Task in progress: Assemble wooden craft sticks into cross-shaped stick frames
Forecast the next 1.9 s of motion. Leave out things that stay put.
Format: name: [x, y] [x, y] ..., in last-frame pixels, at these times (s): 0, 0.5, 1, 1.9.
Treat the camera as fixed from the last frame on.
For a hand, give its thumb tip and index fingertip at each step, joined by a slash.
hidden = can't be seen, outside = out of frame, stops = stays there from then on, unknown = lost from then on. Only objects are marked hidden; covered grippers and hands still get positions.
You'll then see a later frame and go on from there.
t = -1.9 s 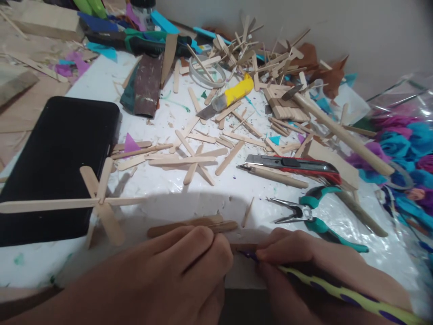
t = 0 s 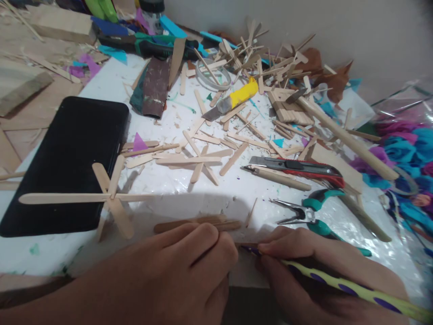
left hand: [227, 262]/[223, 262] [225, 271]/[222, 266] [233, 280]/[226, 272] [228, 272]/[225, 267]
right hand: [272, 252]/[270, 258] [276, 251]/[274, 260] [277, 254]/[275, 267] [277, 251]/[282, 272]

